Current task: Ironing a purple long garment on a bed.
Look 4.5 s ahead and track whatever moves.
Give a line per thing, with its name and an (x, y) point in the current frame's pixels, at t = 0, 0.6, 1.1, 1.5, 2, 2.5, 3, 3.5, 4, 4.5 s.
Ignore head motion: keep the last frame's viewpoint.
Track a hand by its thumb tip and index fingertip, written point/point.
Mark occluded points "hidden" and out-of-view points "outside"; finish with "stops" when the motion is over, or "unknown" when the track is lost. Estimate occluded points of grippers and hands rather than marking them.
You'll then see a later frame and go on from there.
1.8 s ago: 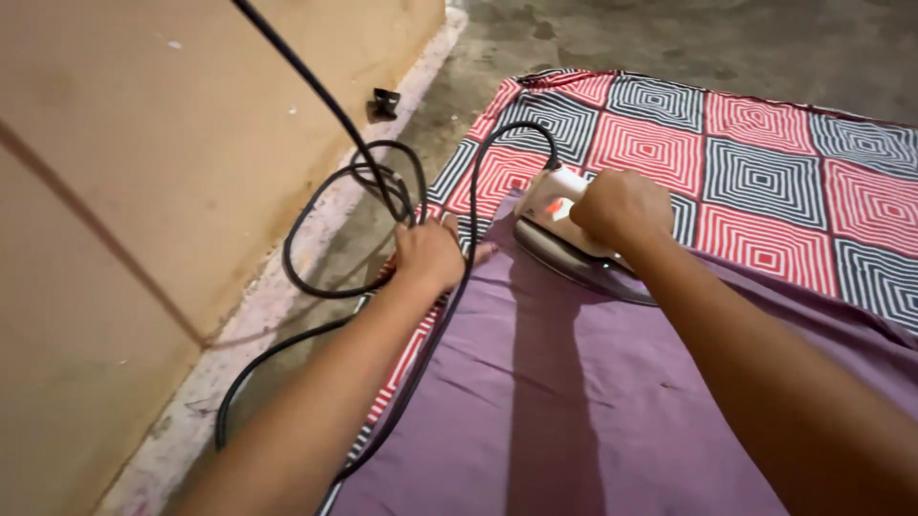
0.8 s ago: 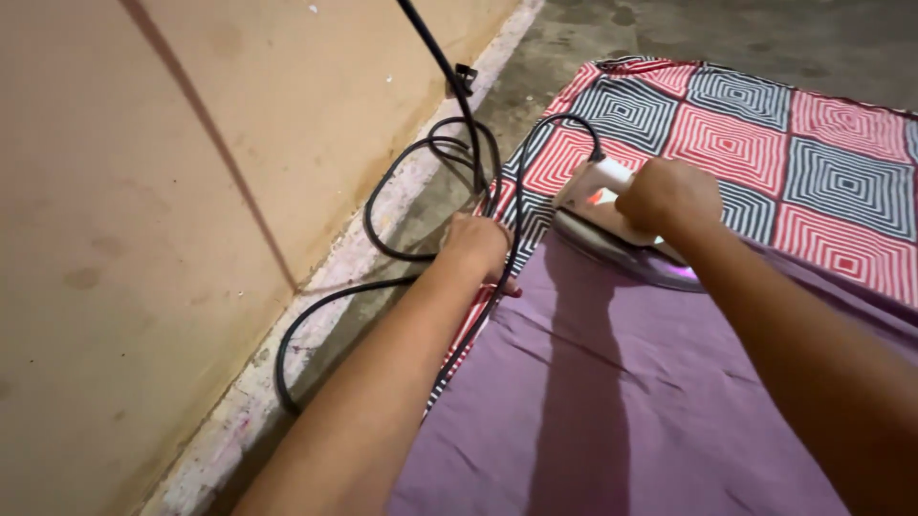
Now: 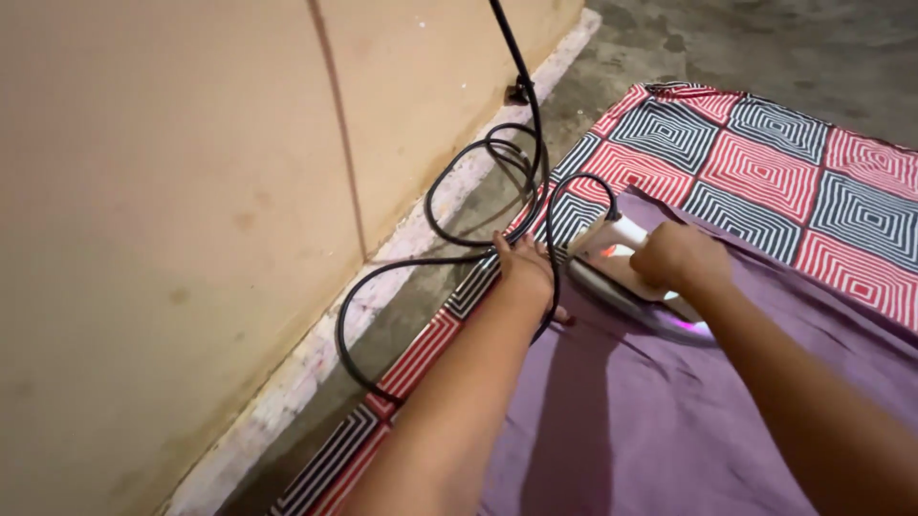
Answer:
white corded electric iron: (631, 281) (627, 277) (606, 312) (563, 390) (523, 463) (563, 435) (556, 502) outside outside (512, 509)
left hand: (563, 331)/(545, 249) (519, 293)/(515, 291) (509, 315)/(504, 293) (482, 339)/(480, 328) (468, 336)/(475, 328) (462, 349)/(477, 321) (466, 406)/(451, 388) (440, 428)/(437, 420) (428, 406)/(417, 397) (429, 391)/(429, 383)
right hand: (650, 268)/(660, 265) (644, 256)/(654, 251) (619, 295)/(635, 287) (583, 363)/(594, 354) (548, 445)/(554, 435) (586, 407)/(596, 405) (580, 478)/(590, 465) outside outside (540, 486)/(551, 476)

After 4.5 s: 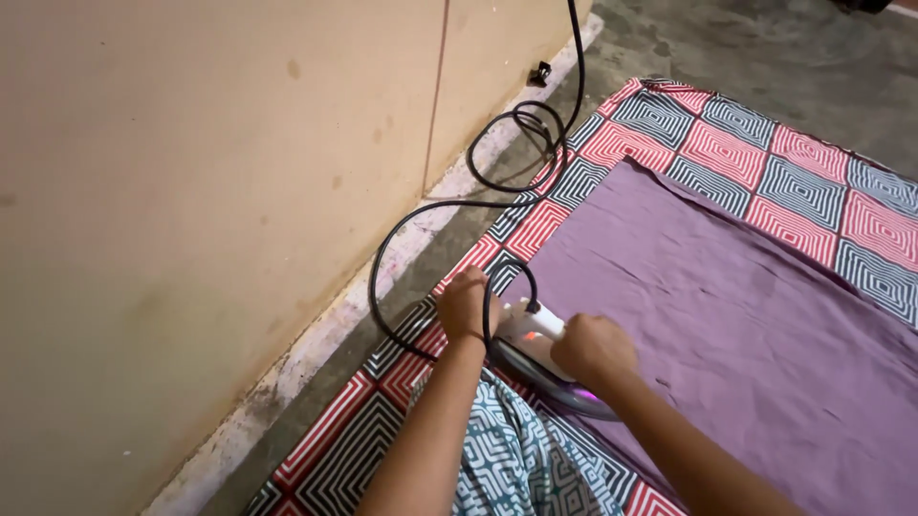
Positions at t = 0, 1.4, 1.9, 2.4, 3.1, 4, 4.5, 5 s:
white corded electric iron: (546, 358) (619, 283) (633, 293) (624, 346) (702, 335) (739, 326) (741, 309) (748, 351)
left hand: (483, 289)/(482, 285) (515, 250)/(515, 249) (575, 234)/(568, 229) (559, 261)/(561, 264) (639, 247)/(632, 247) (642, 283)/(634, 248) (643, 283)/(635, 248) (652, 294)/(635, 248)
right hand: (568, 339)/(572, 340) (636, 263)/(639, 264) (648, 281)/(655, 280) (644, 344)/(639, 326) (719, 318)/(728, 319) (763, 309)/(771, 313) (766, 299)/(771, 304) (776, 348)/(778, 346)

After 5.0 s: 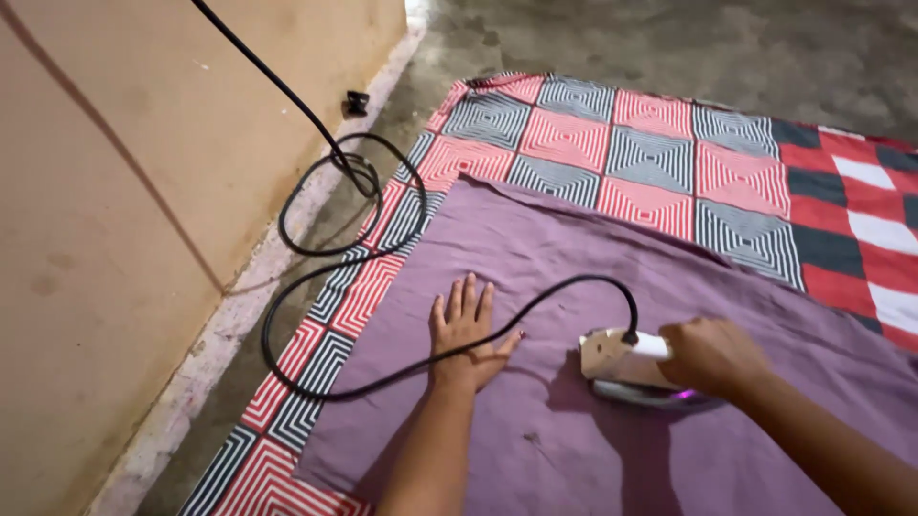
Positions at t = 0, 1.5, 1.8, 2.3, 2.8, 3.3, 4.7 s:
white corded electric iron: (643, 370) (618, 392) (564, 387) (622, 391) (570, 379) (660, 334) (636, 265)
left hand: (518, 335)/(487, 283) (497, 317)/(489, 282) (496, 315)/(489, 280) (480, 308)/(482, 276) (483, 304)/(480, 269) (518, 296)/(485, 268) (550, 303)/(537, 263)
right hand: (669, 361)/(672, 355) (643, 383)/(645, 373) (595, 379)/(600, 371) (650, 389)/(654, 379) (599, 367)/(605, 360) (673, 313)/(688, 313) (657, 256)/(664, 254)

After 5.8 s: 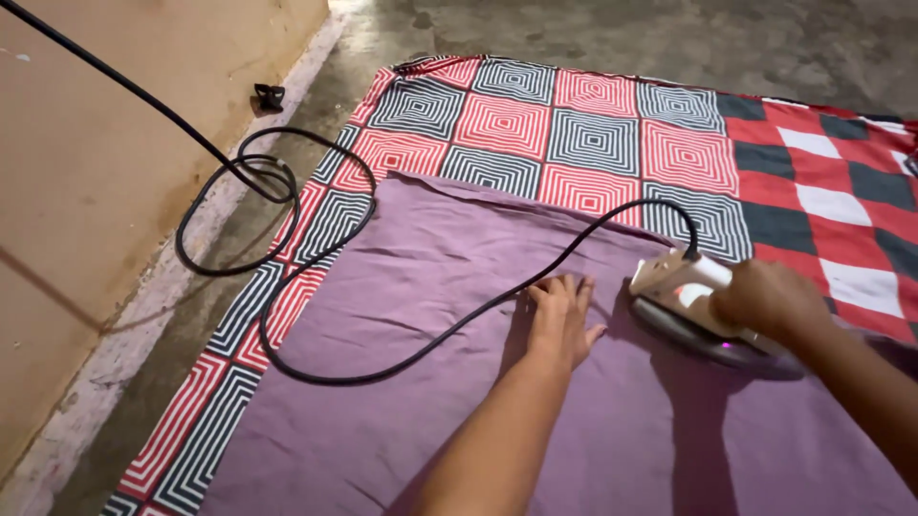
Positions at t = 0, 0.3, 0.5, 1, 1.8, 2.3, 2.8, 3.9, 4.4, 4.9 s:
white corded electric iron: (703, 312) (726, 341) (769, 342) (684, 305) (847, 364) (716, 376) (824, 479) outside outside outside
left hand: (603, 327)/(588, 273) (591, 320)/(577, 268) (588, 323)/(554, 265) (592, 318)/(547, 259) (599, 337)/(550, 264) (574, 315)/(539, 269) (575, 371)/(514, 324) (551, 422)/(502, 386) (559, 494)/(481, 425) (545, 513)/(472, 426)
right hand: (729, 307)/(741, 296) (745, 333)/(757, 323) (786, 331)/(808, 324) (702, 298)/(720, 292) (871, 358)/(899, 354) (743, 369)/(747, 356) (861, 474)/(854, 457) outside outside outside

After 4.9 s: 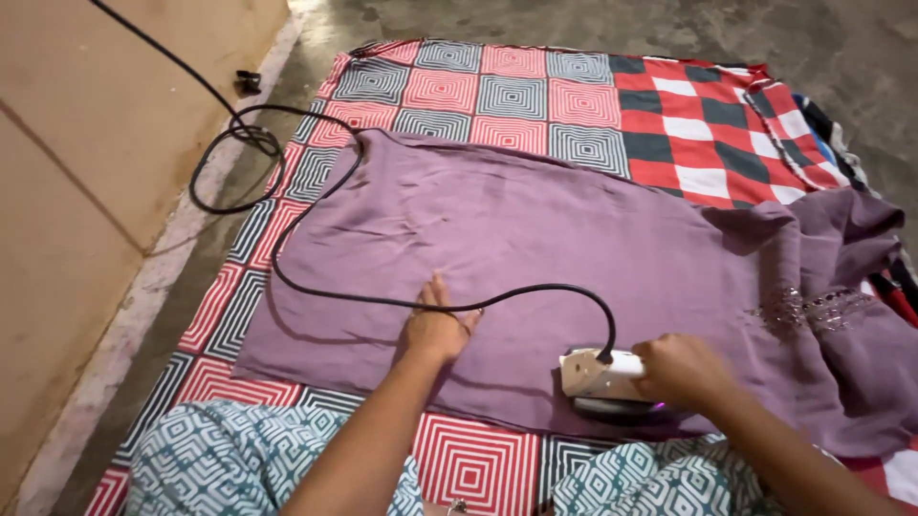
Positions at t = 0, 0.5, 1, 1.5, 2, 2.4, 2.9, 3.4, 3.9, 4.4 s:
white corded electric iron: (617, 387) (615, 382) (490, 377) (518, 375) (440, 363) (487, 366) (506, 360) (494, 315) (486, 256) (432, 277)
left hand: (478, 312)/(429, 270) (419, 320)/(376, 270) (404, 329)/(375, 283) (351, 315)/(328, 281) (342, 317)/(328, 292) (356, 337)/(344, 316) (389, 304)/(343, 273) (410, 269)/(362, 228) (389, 259)/(356, 189) (373, 263)/(347, 227)
right hand: (640, 376)/(644, 367) (638, 374)/(640, 363) (512, 363)/(514, 355) (536, 364)/(539, 356) (457, 351)/(462, 346) (500, 357)/(504, 349) (521, 341)/(529, 335) (510, 300)/(517, 297) (497, 240)/(505, 241) (445, 259)/(453, 257)

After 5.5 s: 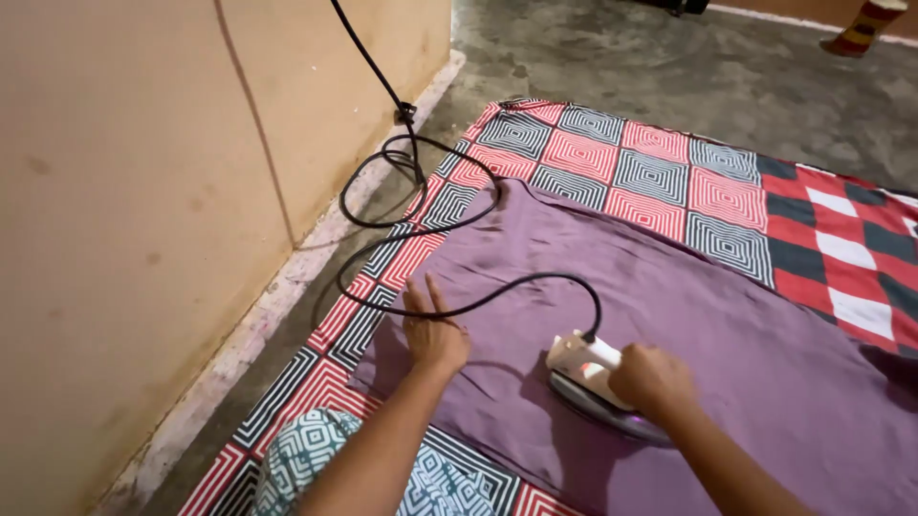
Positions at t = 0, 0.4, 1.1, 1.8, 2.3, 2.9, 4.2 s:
white corded electric iron: (602, 384) (613, 439) (485, 392) (447, 370) (560, 449) (463, 397) (453, 336)
left hand: (466, 328)/(425, 272) (444, 337)/(403, 279) (398, 309)/(383, 305) (385, 304)/(381, 305) (409, 327)/(375, 302) (390, 284)/(368, 285) (379, 266)/(374, 274)
right hand: (626, 372)/(628, 368) (636, 431)/(639, 420) (505, 374)/(511, 373) (468, 353)/(475, 350) (580, 436)/(583, 426) (484, 380)/(490, 378) (471, 318)/(479, 314)

